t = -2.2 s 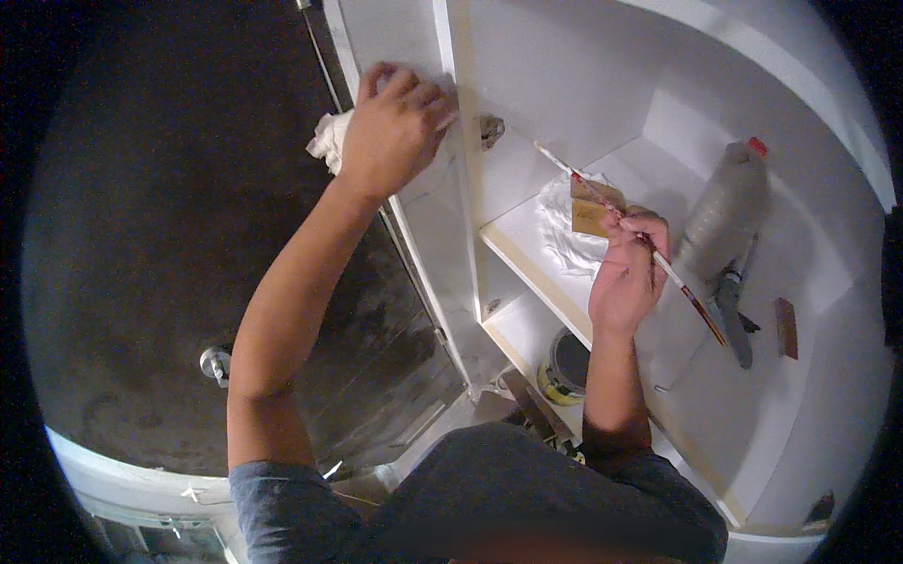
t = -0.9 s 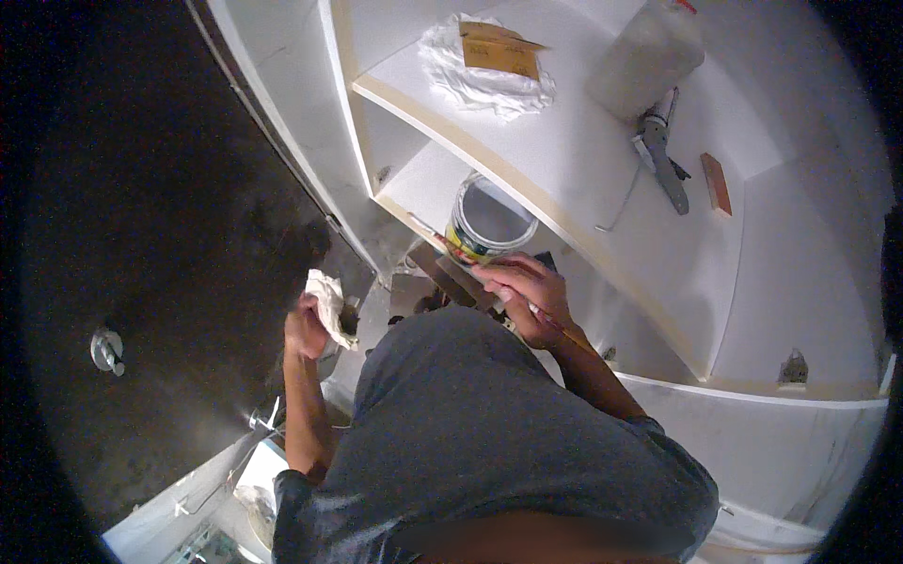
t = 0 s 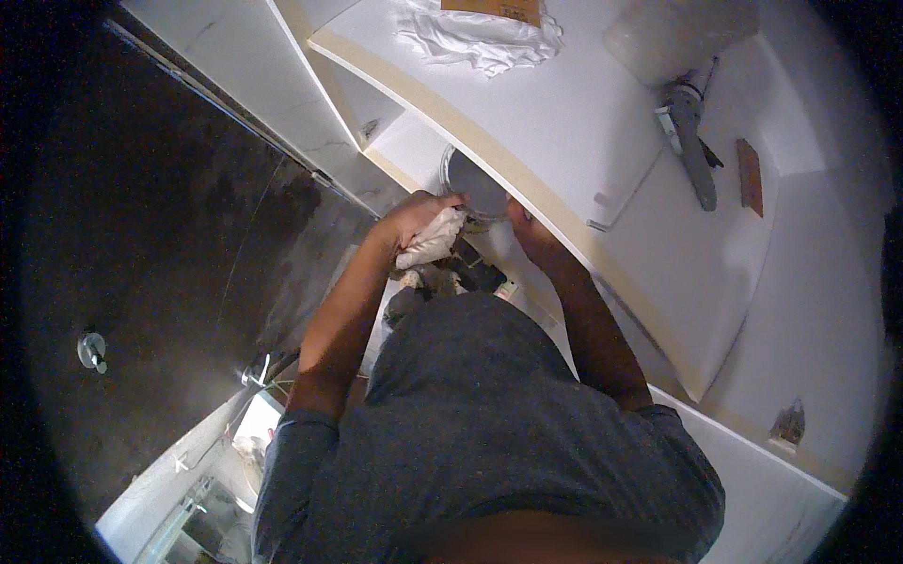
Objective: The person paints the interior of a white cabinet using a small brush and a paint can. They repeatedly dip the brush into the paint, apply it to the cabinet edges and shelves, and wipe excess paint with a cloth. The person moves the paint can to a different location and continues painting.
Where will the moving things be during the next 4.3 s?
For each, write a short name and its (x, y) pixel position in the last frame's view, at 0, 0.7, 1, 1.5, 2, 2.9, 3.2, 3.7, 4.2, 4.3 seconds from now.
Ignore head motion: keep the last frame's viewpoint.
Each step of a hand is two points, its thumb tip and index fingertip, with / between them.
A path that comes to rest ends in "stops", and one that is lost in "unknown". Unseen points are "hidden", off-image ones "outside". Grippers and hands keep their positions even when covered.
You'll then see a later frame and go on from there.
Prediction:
thin red paintbrush: hidden (513, 212) (507, 209) (507, 210) (507, 208) (507, 181) (527, 207) (425, 245) outside outside
crumpled off-white rag: (432, 240) (422, 280) (424, 284) (428, 284) (431, 284) (438, 247) (401, 262) (310, 253) (269, 112) (271, 112)
open paint can with yellow and green label: (474, 185) (465, 206) (466, 210) (469, 210) (469, 208) (473, 180) (463, 186) stops
left hand: (465, 201)/(457, 222) (454, 234)/(442, 240) (449, 238)/(440, 246) (455, 241)/(445, 248) (455, 238)/(448, 242) (462, 200)/(451, 220) (434, 204)/(427, 223) (298, 196)/(313, 211) (245, 72)/(226, 86) (248, 68)/(226, 90)
right hand: (511, 202)/(514, 188) (499, 205)/(495, 192) (495, 202)/(490, 188) (497, 202)/(490, 187) (498, 201)/(492, 188) (549, 237)/(559, 222) (544, 241)/(547, 232) (460, 250)/(455, 239) (492, 36)/(518, 21) (468, 22)/(493, 6)

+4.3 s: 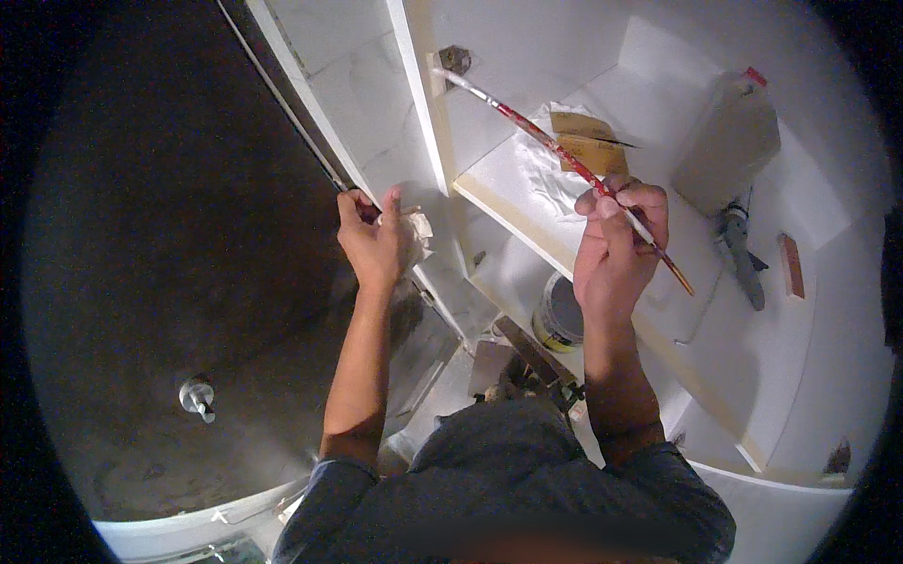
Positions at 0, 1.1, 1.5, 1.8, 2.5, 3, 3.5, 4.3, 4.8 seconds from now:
thin red paintbrush: (578, 168) (539, 165) (539, 160) (539, 161) (538, 171) (537, 177) (537, 181) (537, 185) (555, 181)
right hand: (605, 201)/(622, 190) (572, 206)/(559, 171) (571, 203)/(559, 166) (563, 204)/(555, 171) (563, 207)/(553, 173) (559, 211)/(550, 180) (563, 211)/(551, 179) (563, 213)/(549, 181) (585, 214)/(577, 187)

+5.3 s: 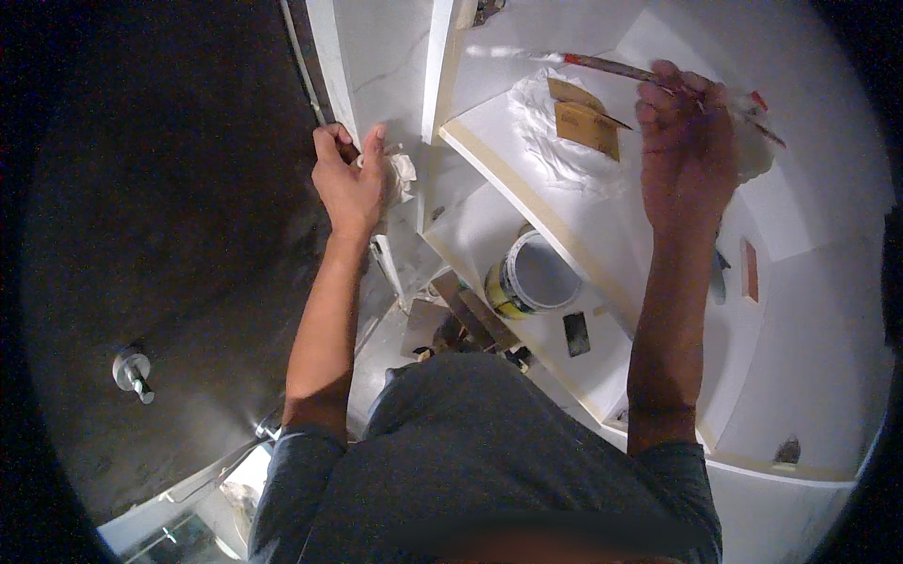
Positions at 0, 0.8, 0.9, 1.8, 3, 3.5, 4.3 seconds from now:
thin red paintbrush: (642, 75) (643, 20) (641, 20) (619, 19) (620, 16) (607, 19) (604, 18)
right hand: (663, 93)/(653, 76) (632, 12)/(623, 7) (623, 12)/(617, 6) (582, 13)/(580, 7) (575, 10)/(580, 8) (555, 14)/(561, 12) (550, 18)/(558, 14)

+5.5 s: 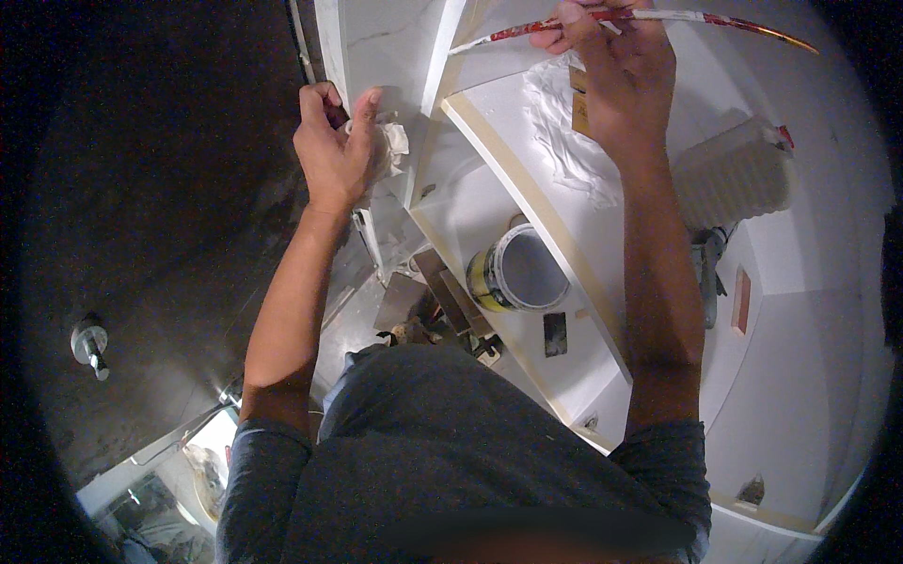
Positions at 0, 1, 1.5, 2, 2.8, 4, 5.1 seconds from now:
thin red paintbrush: (638, 14) (631, 18) (631, 20) (611, 20) (617, 21) (597, 39) (664, 30)
crumpled off-white rag: (389, 145) (390, 144) (390, 145) (390, 145) (389, 145) (399, 148) (485, 416)
left hand: (377, 90)/(336, 104) (377, 92)/(337, 104) (378, 91)/(337, 103) (377, 91)/(336, 103) (379, 92)/(336, 104) (378, 92)/(339, 99) (541, 381)/(576, 356)
right hand: (570, 6)/(575, 3) (553, 18)/(561, 13) (549, 19)/(555, 15) (531, 30)/(542, 22) (530, 29)/(539, 22) (544, 5)/outside (693, 25)/(689, 20)

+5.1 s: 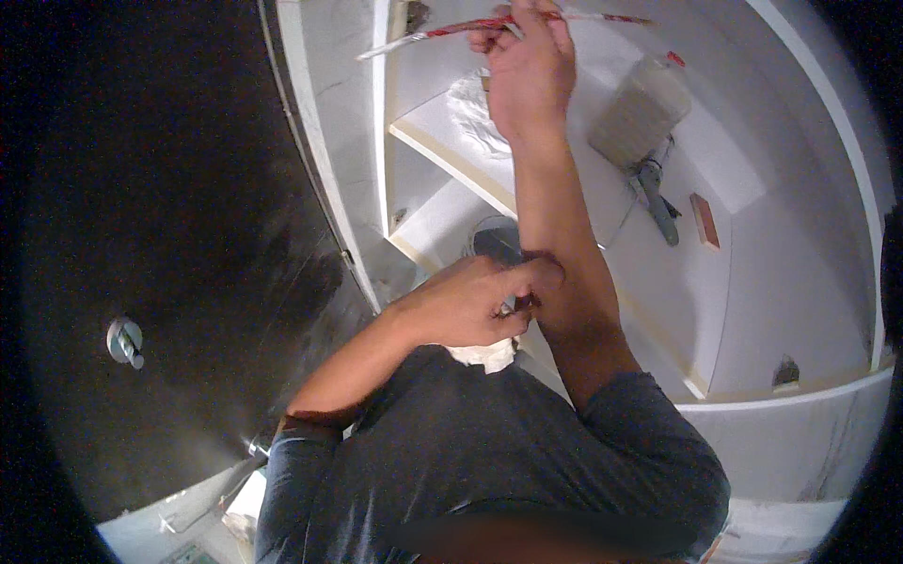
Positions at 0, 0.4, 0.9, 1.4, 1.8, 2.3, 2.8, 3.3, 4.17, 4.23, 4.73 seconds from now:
thin red paintbrush: (511, 21) (586, 106) (594, 136) (594, 142) (581, 142) (579, 144) stops
crumpled off-white rag: (483, 354) (354, 250) (361, 188) (362, 171) (347, 192) (343, 124) (305, 156) (290, 131) (292, 124) (292, 123) (281, 125)
left hand: (520, 309)/(542, 279) (323, 191)/(349, 193) (335, 136)/(353, 136) (353, 133)/(339, 129) (324, 133)/(312, 139) (349, 112)/(337, 103) (373, 78)/(362, 66) (379, 72)/(381, 55) (380, 56)/(361, 66) (382, 58)/(363, 66) (374, 73)/(366, 69)
right hand: (526, 9)/(525, 6) (594, 96)/(599, 89) (621, 126)/(609, 116) (618, 133)/(606, 124) (609, 131)/(599, 121) (612, 136)/(598, 128) (612, 136)/(601, 125) (622, 141)/(604, 128) (628, 141)/(609, 125) stops

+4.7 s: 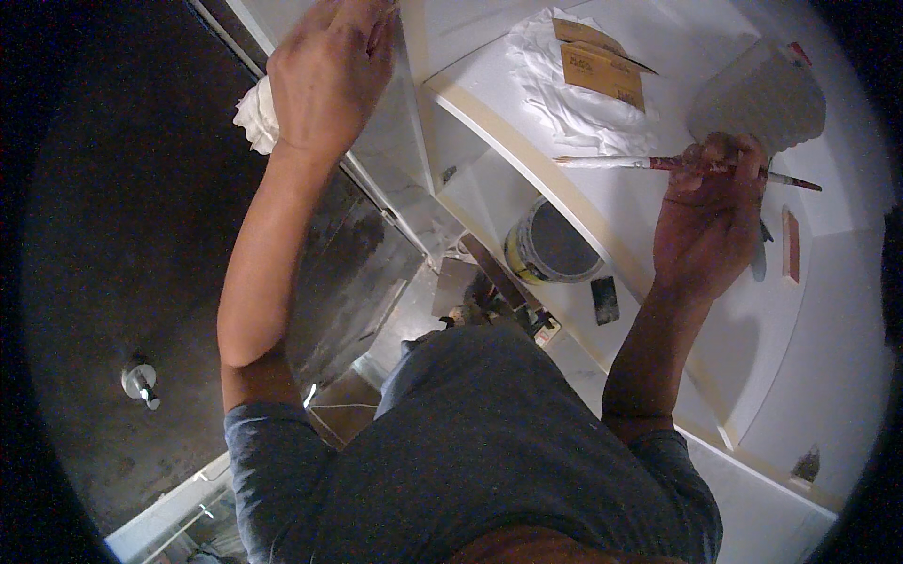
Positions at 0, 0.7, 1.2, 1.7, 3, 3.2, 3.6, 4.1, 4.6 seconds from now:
thin red paintbrush: (691, 165) (695, 161) (689, 149) (600, 259) (600, 275) (580, 244) (566, 228) (589, 235) (636, 258)
crumpled off-white rag: (255, 116) (272, 133) (314, 191) (367, 343) (387, 354) (378, 359) (373, 382) (407, 346) (424, 287)
left hand: (382, 21)/(369, 17) (393, 72)/(392, 59) (401, 159)/(400, 149) (381, 317)/(384, 308) (380, 338)/(392, 324) (370, 342)/(380, 329) (357, 363)/(375, 361) (403, 335)/(401, 312) (444, 275)/(438, 265)
right hand: (757, 169)/(741, 137) (758, 172)/(745, 142) (734, 143)/(722, 126) (537, 246)/(541, 239) (590, 273)/(591, 266) (572, 243)/(573, 237) (560, 225)/(560, 222) (596, 244)/(598, 231) (635, 291)/(640, 276)

